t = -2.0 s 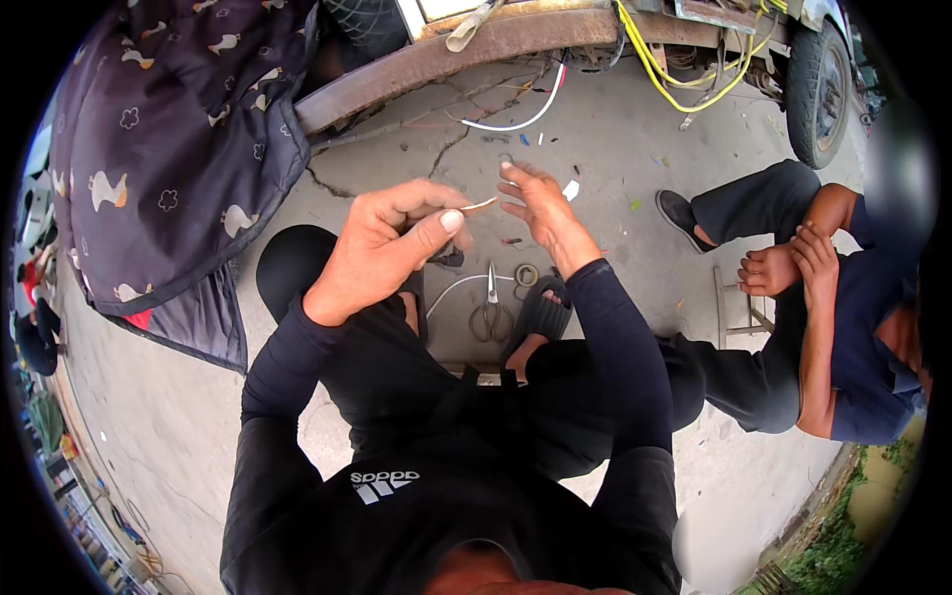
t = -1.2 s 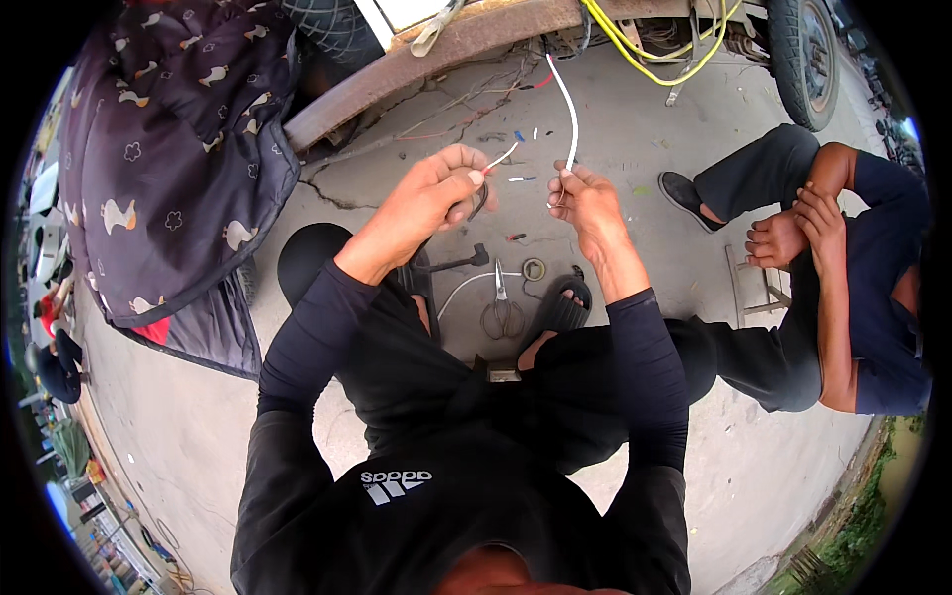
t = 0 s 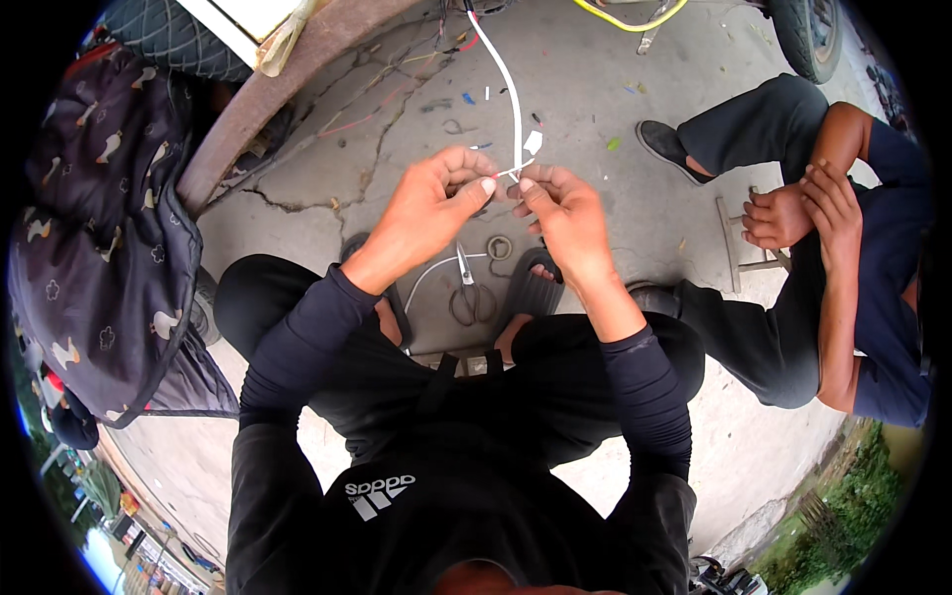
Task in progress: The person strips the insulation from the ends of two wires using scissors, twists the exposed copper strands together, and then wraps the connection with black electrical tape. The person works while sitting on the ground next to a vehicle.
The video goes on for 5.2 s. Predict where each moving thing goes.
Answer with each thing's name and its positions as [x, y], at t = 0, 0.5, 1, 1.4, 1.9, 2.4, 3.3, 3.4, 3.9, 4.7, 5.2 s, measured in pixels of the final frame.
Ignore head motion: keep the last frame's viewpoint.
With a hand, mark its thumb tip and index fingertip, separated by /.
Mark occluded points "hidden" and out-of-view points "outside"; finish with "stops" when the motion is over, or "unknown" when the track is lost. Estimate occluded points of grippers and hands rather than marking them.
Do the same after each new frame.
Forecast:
white sheathed cable: [510, 86] [433, 121] stops
short black cable with connector: [479, 183] [399, 264] [361, 341] [361, 356] [371, 319] [390, 372] [379, 302] [388, 296] [428, 314] [434, 305] [405, 296]
left hand: [493, 184]/[495, 175] [431, 258]/[429, 248] [370, 289]/[389, 295] [362, 301]/[385, 313] [399, 298]/[398, 288] [387, 303]/[414, 321] [402, 292]/[401, 284] [407, 289]/[408, 281] [424, 270]/[430, 270] [429, 289]/[426, 290] [446, 294]/[453, 273]
right hand: [527, 183]/[525, 174] [454, 242]/[457, 246] [402, 284]/[400, 272] [403, 288]/[393, 274] [408, 289]/[420, 277] [428, 289]/[415, 281] [409, 285]/[410, 275] [417, 278]/[419, 269] [440, 264]/[437, 262] [443, 282]/[439, 282] [462, 278]/[458, 275]

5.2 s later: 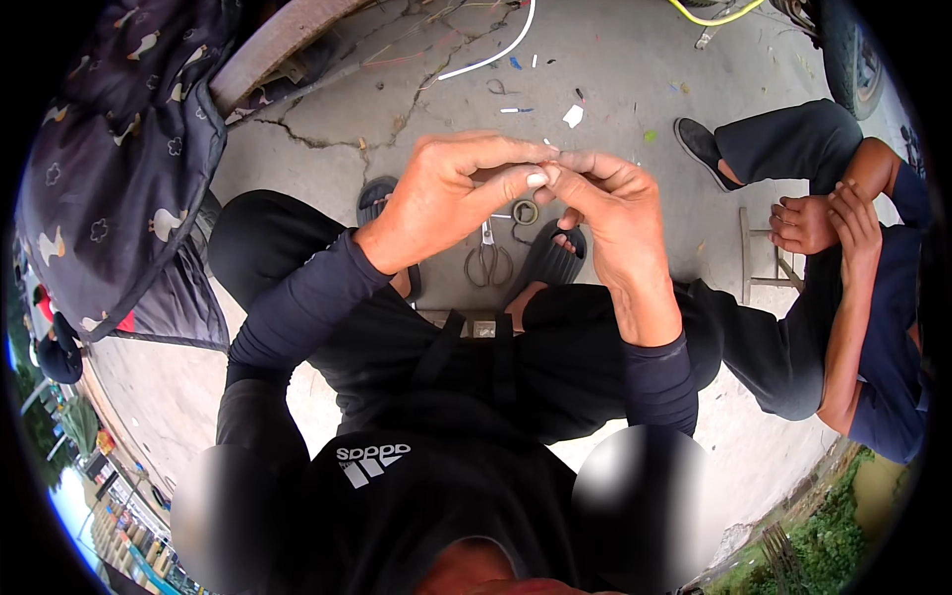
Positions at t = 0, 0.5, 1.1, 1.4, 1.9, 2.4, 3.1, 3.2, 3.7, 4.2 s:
short black cable with connector: [483, 176] [496, 197] [498, 218] [480, 206] [436, 241] [457, 250] [419, 287] [436, 309] [407, 271] [379, 243]
left hand: [536, 175]/[545, 157] [515, 141]/[519, 142] [515, 144]/[522, 155] [503, 162]/[507, 165] [457, 174]/[472, 180] [451, 245]/[455, 221] [414, 266]/[416, 272] [413, 280]/[418, 284] [403, 214]/[411, 256] [373, 198]/[373, 234]
right hand: [553, 165]/[543, 166] [558, 151]/[546, 152] [567, 181]/[541, 125] [540, 181]/[524, 145] [511, 203]/[515, 201] [485, 240]/[479, 235] [428, 270]/[411, 237] [434, 280]/[419, 254] [521, 188]/[523, 171] [431, 205]/[410, 179]

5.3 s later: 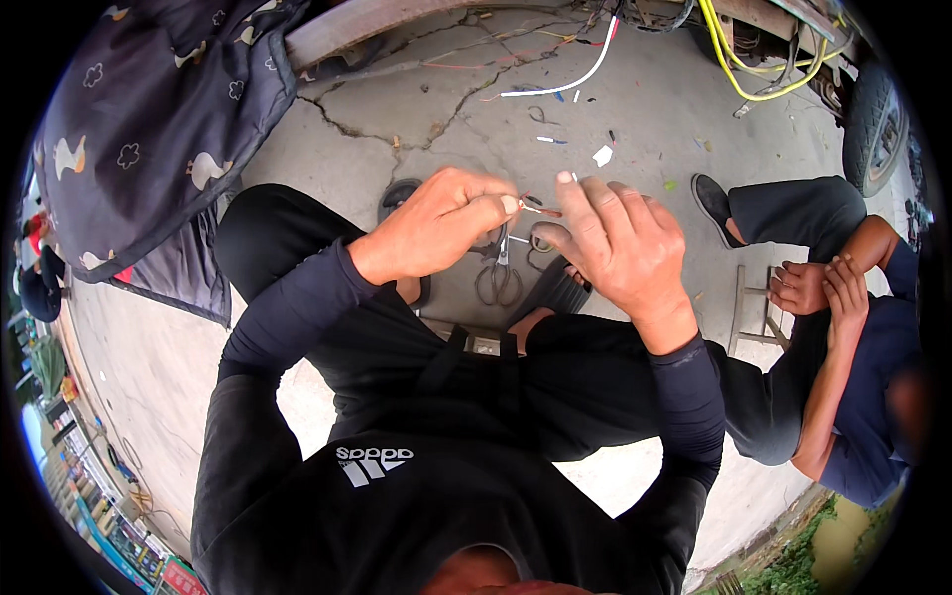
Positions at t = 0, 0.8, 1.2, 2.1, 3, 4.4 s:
white sheathed cable: [579, 80] [595, 78] [672, 97] [714, 99] [693, 81] [637, 62]
short black cable with connector: [503, 238] [435, 150] [597, 187] [678, 179] [638, 160] [587, 142]
left hand: [509, 203]/[486, 231] [435, 109]/[449, 123] [613, 150]/[609, 158] [682, 161]/[679, 162] [650, 127]/[662, 143] [598, 123]/[599, 135]
right hand: [559, 217]/[577, 188] [521, 106]/[512, 106] [660, 179]/[644, 172] [697, 167]/[682, 161] [670, 147]/[662, 155] [609, 139]/[607, 141]

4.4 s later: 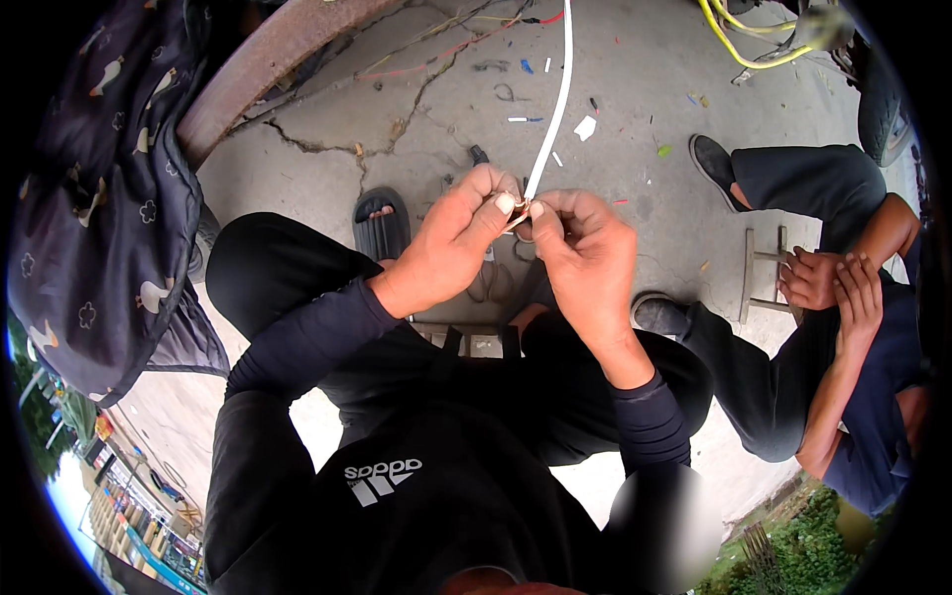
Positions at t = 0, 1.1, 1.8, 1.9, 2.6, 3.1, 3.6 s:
white sheathed cable: [565, 86] [563, 137] [549, 132] [550, 133] [554, 142] [547, 142] [549, 152]
short black cable with connector: [503, 223] [516, 278] [479, 251] [482, 251] [509, 266] [518, 259] [520, 260]
left hand: [513, 199]/[519, 209] [516, 264]/[538, 254] [510, 249]/[513, 237] [514, 248]/[517, 240] [522, 252]/[529, 248] stops
right hand: [536, 209]/[536, 206] [528, 262]/[535, 246] [535, 245]/[525, 253] [543, 240]/[526, 253] [546, 270]/[550, 252] [539, 244]/[538, 256] [555, 259]/[555, 235]

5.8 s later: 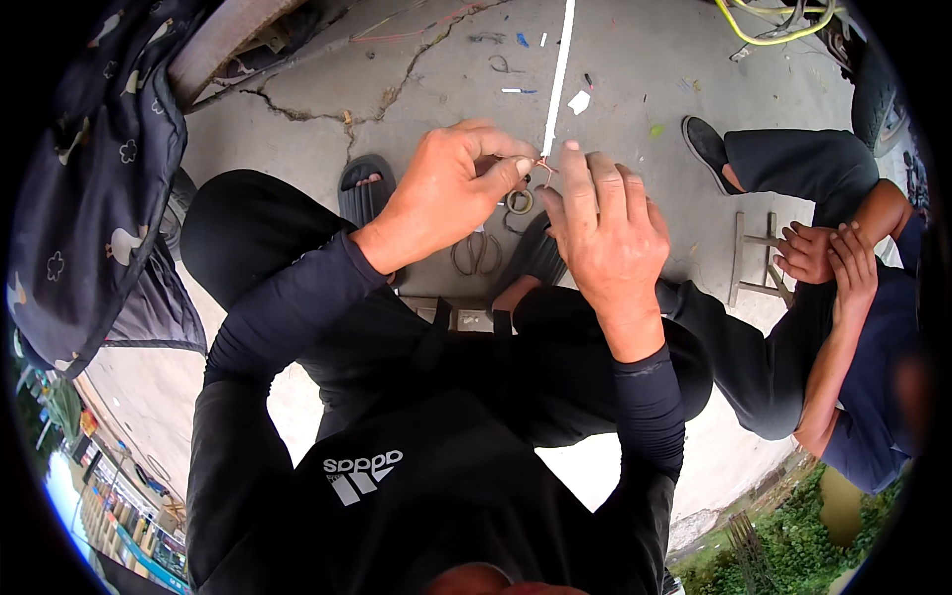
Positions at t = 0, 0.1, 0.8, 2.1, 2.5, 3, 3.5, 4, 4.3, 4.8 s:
white sheathed cable: [561, 67] [559, 64] [564, 57] [577, 67] [570, 48] [565, 50] [574, 57] [578, 60] [569, 63] [559, 58]
short black cable with connector: [524, 178] [526, 176] [529, 173] [521, 193] [501, 146] [532, 170] [535, 167] [549, 177] [505, 194] [494, 148]
left hand: [519, 165]/[530, 167] [522, 161]/[533, 163] [524, 157]/[534, 159] [538, 167]/[543, 150] [549, 149]/[553, 132] [539, 157]/[545, 156] [555, 138]/[563, 146] [564, 156]/[561, 162] [550, 158]/[554, 167] [528, 154]/[541, 152]
right hand: [564, 185]/[576, 160] [561, 182]/[565, 161] [573, 187]/[593, 158] [553, 178]/[578, 180] [548, 161]/[569, 173] [553, 140]/[544, 165] [579, 131]/[554, 160] [598, 162]/[604, 139] [574, 179]/[573, 149] [545, 157]/[546, 167]

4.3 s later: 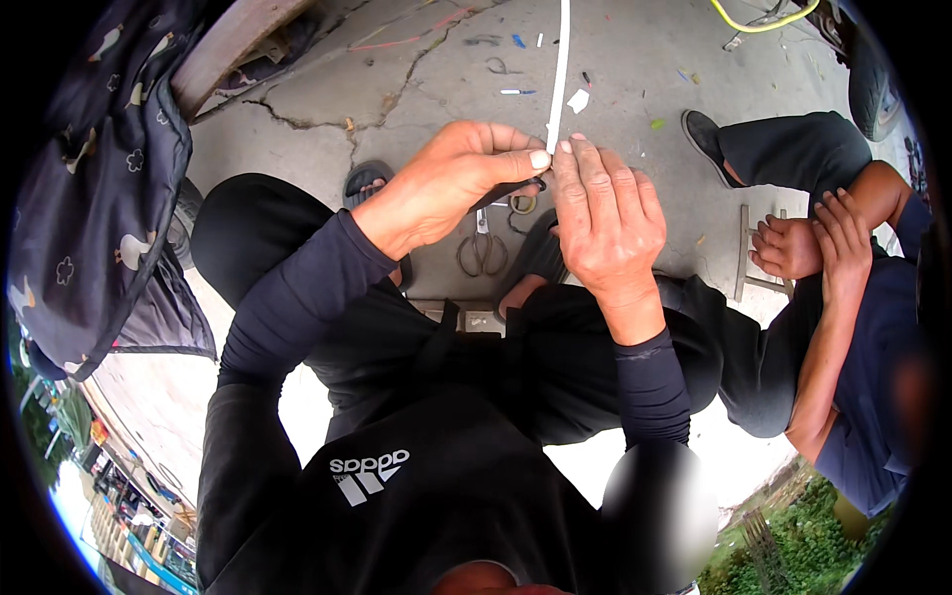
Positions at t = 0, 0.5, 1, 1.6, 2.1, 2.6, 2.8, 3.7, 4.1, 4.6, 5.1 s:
white sheathed cable: [562, 62] [554, 58] [552, 68] [552, 60] [552, 39] [541, 44] [546, 45] [526, 62] [540, 59] stops
short black cable with connector: [503, 192] [491, 148] [490, 153] [489, 144] [524, 158] [509, 176] [522, 163] [499, 184] [511, 161] [515, 189] [512, 172]
left hand: [546, 156]/[550, 165] [525, 153]/[538, 151] [528, 157]/[538, 163] [530, 150]/[536, 155] [528, 139]/[537, 149] [516, 153]/[526, 157] [524, 145]/[534, 149] [503, 160]/[514, 164] [513, 143]/[521, 148] [518, 168]/[529, 171] [518, 151]/[525, 158]
right hand: [570, 177]/[568, 146] [542, 155]/[542, 166] [564, 164]/[542, 182] [545, 167]/[552, 164] [566, 142]/[543, 165] [541, 166]/[542, 142] [548, 153]/[554, 139] [531, 178]/[536, 155] [526, 151]/[528, 163] [550, 197]/[568, 178] [539, 167]/[544, 159]

